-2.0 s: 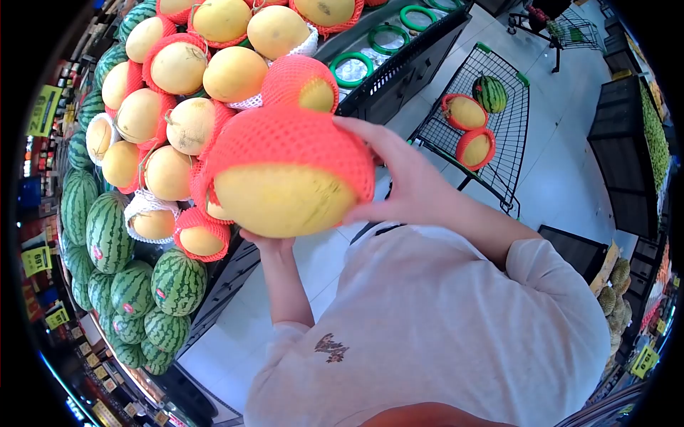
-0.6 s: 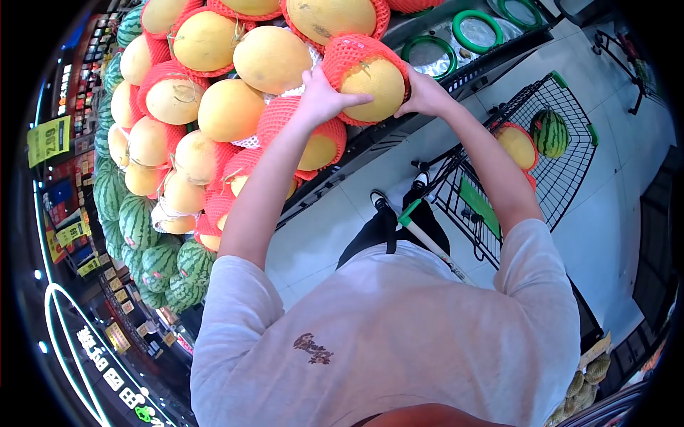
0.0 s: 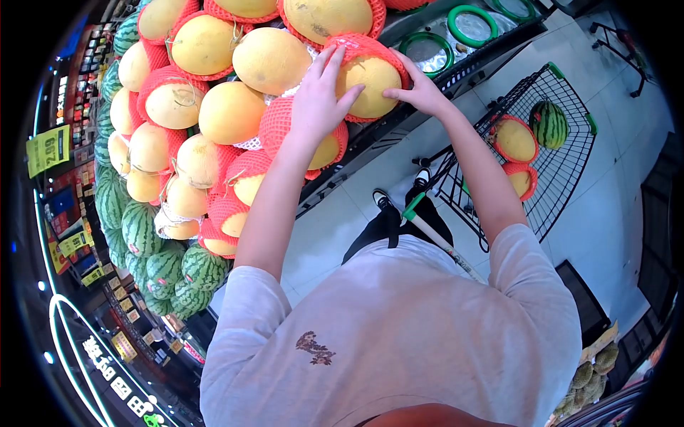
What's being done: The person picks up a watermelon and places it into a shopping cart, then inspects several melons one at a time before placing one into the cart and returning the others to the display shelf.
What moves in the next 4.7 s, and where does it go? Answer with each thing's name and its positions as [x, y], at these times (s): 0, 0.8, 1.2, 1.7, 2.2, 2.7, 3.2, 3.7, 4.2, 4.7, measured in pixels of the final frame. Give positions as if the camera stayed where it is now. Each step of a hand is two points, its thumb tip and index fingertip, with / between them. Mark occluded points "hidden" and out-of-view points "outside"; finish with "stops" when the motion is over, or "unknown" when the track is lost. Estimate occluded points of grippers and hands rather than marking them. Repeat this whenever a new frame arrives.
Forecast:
yellow melon in red foam net: [363, 79] [366, 69] [372, 65] [376, 60] [366, 61] [355, 72] stops
wire shopping cart with green trim: [511, 165] [511, 165] [503, 169] [504, 175] [508, 176] [509, 178] [515, 175] [531, 165] [525, 164] [526, 151]
left hand: [359, 85]/[342, 47] [373, 81]/[328, 36] [377, 79]/[328, 37] [379, 76]/[328, 35] [382, 128]/[380, 84] [432, 217]/[435, 202] [443, 226]/[440, 211] [534, 349]/[563, 304] outside [539, 426]/[590, 418]
right hand: [384, 94]/[393, 49] [455, 179]/[458, 168] [478, 224]/[485, 215] [487, 253]/[495, 251] [485, 262]/[489, 261] [504, 286]/[507, 283] [510, 283]/[512, 279] [517, 273]/[519, 269] [527, 264]/[526, 265] [530, 264]/[529, 264]

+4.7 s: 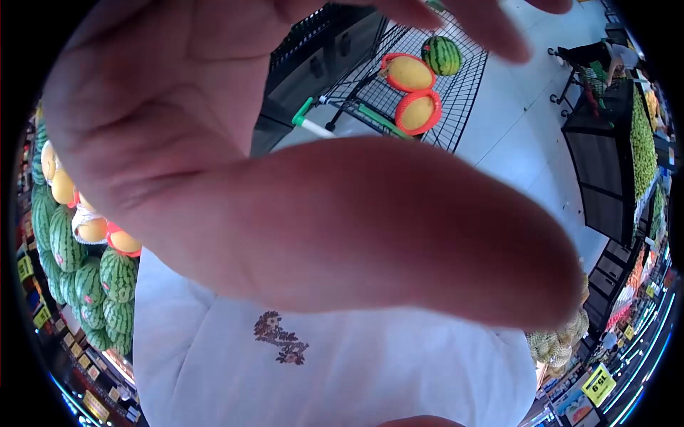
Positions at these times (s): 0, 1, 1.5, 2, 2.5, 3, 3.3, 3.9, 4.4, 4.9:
yellow melon with dried stem in red net: [408, 74] [408, 74] [408, 74] [408, 74] [408, 74] [408, 74] [408, 74] [424, 65] [426, 64] [421, 68]
wire shopping cart with green trim: [401, 85] [410, 94] [408, 92] [403, 91] [423, 81] [429, 82] [426, 85] [410, 107] stops
left hand: [434, 227]/outside [321, 141]/[322, 119] [337, 138]/[317, 141] [333, 129]/[318, 134] [360, 105]/[343, 111] [382, 96]/[368, 100] [401, 96]/[389, 97] [413, 59]/[404, 58] [405, 66]/[401, 70] [412, 48]/[414, 56]
right hand: [430, 187]/[430, 188] [433, 191]/[432, 192] [432, 188]/[431, 187] [420, 177]/[420, 180] [441, 153]/[440, 158] [456, 129]/[456, 138] [457, 72]/[456, 74] [443, 59]/[449, 67] [445, 56]/[447, 66] [443, 55]/[439, 65]

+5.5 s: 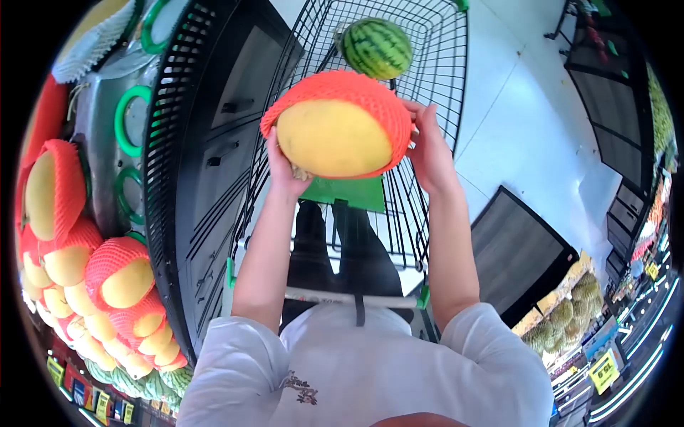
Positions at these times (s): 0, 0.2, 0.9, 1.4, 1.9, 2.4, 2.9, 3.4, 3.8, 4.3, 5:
yellow melon with dried stem in red net: [337, 126] [332, 167] [246, 356] [201, 342] [178, 338] [134, 323] [106, 314] [108, 294] [111, 311] [147, 347] [105, 327]
left hand: [268, 130]/[301, 117] [218, 184]/[260, 165] outside [164, 387]/[169, 376] [149, 410]/[135, 384] outside/[115, 373] [134, 396]/[99, 358] [126, 363]/[95, 338] [127, 372]/[95, 351] [163, 400]/[126, 370] [115, 361]/[96, 349]
right hand: [425, 111]/[396, 109] [402, 194]/[354, 187] outside/[208, 412] [185, 418]/[182, 398] [185, 398]/[182, 366] [150, 399]/[131, 355] [129, 391]/[95, 343] [126, 347]/[89, 309] [128, 363]/[87, 314] [164, 401]/[126, 351] [127, 356]/[80, 317]

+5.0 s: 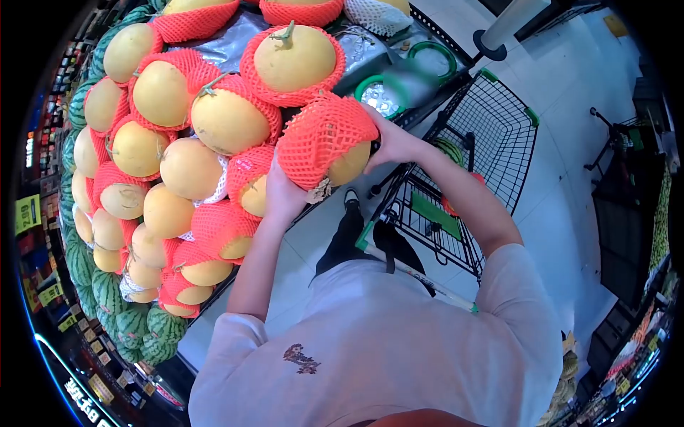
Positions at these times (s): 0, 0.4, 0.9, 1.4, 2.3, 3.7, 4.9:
yellow melon with dried stem in red net: [327, 143] [392, 162] [405, 193] [407, 91] [376, 88] [371, 101] [371, 101]
wire shopping cart with green trim: [454, 187] [454, 187] [454, 187] [454, 187] [454, 187] [462, 229] [465, 223]
left hand: [324, 173]/[308, 142] [361, 206]/[336, 148] [368, 253]/[349, 201] [377, 155]/[355, 108] [376, 128]/[334, 94] [372, 253]/[367, 224] [343, 119]/[312, 63]
right hand: [366, 175]/[352, 101] [402, 198]/[398, 145] [411, 239]/[417, 196] [417, 139]/[421, 100] [392, 105]/[393, 71] [448, 298]/[453, 294] [449, 303]/[452, 299]

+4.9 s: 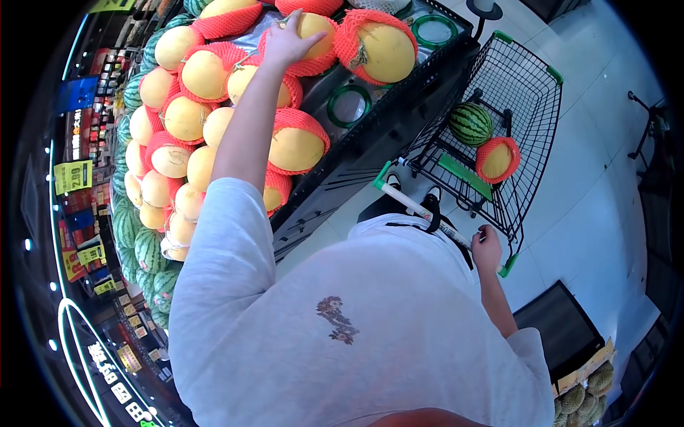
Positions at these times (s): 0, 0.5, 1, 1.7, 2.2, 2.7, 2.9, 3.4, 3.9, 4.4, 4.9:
yellow melon in red net with sticker: [497, 160] [497, 160] [497, 160] [497, 160] [497, 160] [497, 160] [497, 160] [497, 160] [497, 160] [503, 185] [496, 189]
wire shopping cart with green trim: [481, 144] [484, 144] [479, 147] [469, 168] [469, 184] [492, 192] [501, 187] stops
left hand: [322, 36]/[296, 10] [313, 70]/[299, 56] [350, 229]/[347, 228] [328, 280]/[329, 277] [330, 319]/[329, 321] [388, 317]/[385, 311] [416, 306]/[415, 299] [457, 273]/[458, 267] [483, 222]/[484, 215] [513, 176]/[511, 169] [534, 152]/[524, 158]
right hand: [478, 235]/[481, 230] [478, 233]/[481, 230] [469, 238]/[471, 235] [434, 278]/[444, 280] [427, 305]/[440, 306] [480, 325]/[492, 321] [495, 321]/[505, 319] [504, 302]/[514, 297] [518, 258]/[521, 254] [523, 185]/[525, 187] [530, 184]/[526, 180]

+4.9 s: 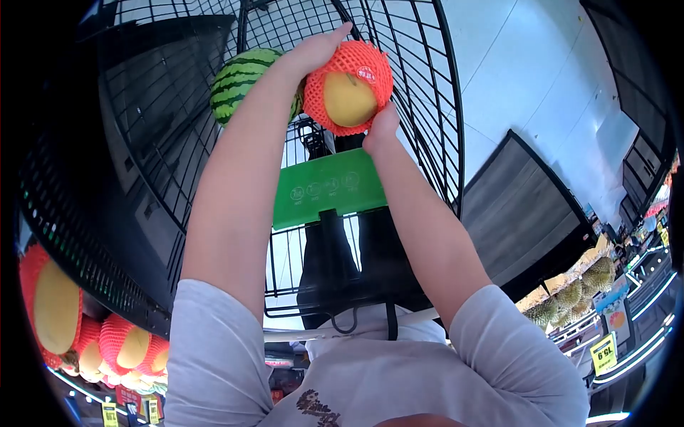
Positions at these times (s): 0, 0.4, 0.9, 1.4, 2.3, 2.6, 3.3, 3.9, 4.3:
yellow melon in red net with sticker: [348, 88] [348, 89] [350, 88] [350, 89] [370, 97] [375, 99] [384, 165] [342, 292] [262, 298]
left hand: [347, 28]/[338, 49] [357, 37]/[357, 52] [368, 36]/[368, 52] [367, 39]/[371, 56] [363, 66]/[343, 65] [354, 77]/[337, 73] [256, 394]/[187, 350] outside unknown
right hand: [386, 100]/[371, 93] [389, 100]/[375, 93] [376, 104]/[368, 116] [385, 88]/[359, 86] [394, 109]/[352, 92] [394, 119]/[352, 101] [360, 293]/[295, 249] outside outside

